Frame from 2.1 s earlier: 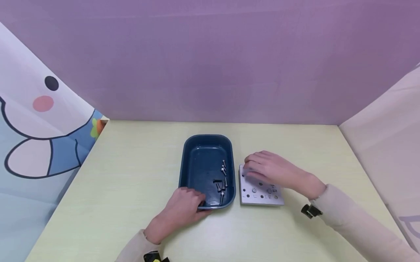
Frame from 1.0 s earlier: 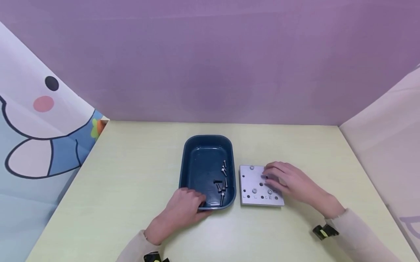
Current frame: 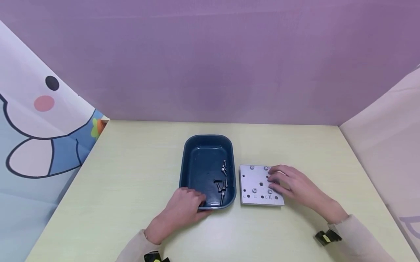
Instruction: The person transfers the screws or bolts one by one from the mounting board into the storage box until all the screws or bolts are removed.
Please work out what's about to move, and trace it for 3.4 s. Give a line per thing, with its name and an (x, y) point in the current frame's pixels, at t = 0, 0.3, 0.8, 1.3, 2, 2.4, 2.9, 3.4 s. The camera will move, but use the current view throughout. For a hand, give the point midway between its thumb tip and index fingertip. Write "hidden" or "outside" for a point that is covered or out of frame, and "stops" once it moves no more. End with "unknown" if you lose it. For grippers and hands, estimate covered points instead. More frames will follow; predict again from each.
right hand: (268, 184) (269, 185) (270, 185) (271, 184) (273, 183) (274, 181) (270, 176) unknown

